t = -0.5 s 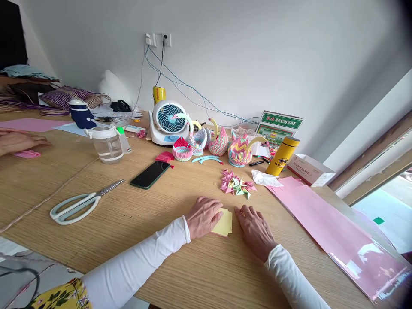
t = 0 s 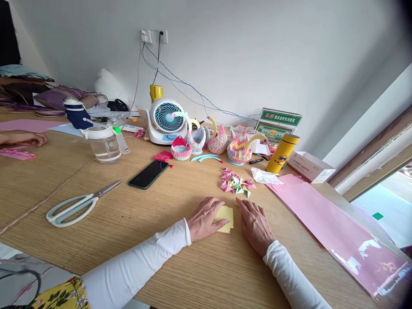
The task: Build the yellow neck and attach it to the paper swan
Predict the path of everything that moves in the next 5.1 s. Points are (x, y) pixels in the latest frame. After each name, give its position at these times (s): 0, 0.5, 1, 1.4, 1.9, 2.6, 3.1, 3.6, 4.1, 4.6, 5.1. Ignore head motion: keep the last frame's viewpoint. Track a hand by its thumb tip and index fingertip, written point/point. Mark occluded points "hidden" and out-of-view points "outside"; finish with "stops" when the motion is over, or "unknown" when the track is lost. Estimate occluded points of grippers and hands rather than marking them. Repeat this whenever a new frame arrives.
small yellow paper slip: (225, 216) (229, 211) (228, 212) (229, 211) (232, 205) (235, 206) (236, 207) (235, 204) (236, 203) (237, 202) (240, 201)
left hand: (228, 222)/(227, 206) (232, 215)/(233, 201) (230, 216)/(230, 203) (231, 217)/(232, 204) (231, 202)/(225, 205) (232, 202)/(236, 201) (230, 201)/(231, 208) (235, 204)/(230, 204) (237, 205)/(236, 203) (237, 205)/(232, 197) (235, 201)/(230, 200)
right hand: (245, 214)/(236, 199) (245, 211)/(237, 209) (244, 210)/(236, 200) (237, 209)/(234, 209) (240, 205)/(242, 211) (246, 203)/(244, 205) (245, 204)/(245, 209) (239, 211)/(240, 199) (240, 207)/(241, 203) (242, 205)/(241, 204) (244, 203)/(244, 202)

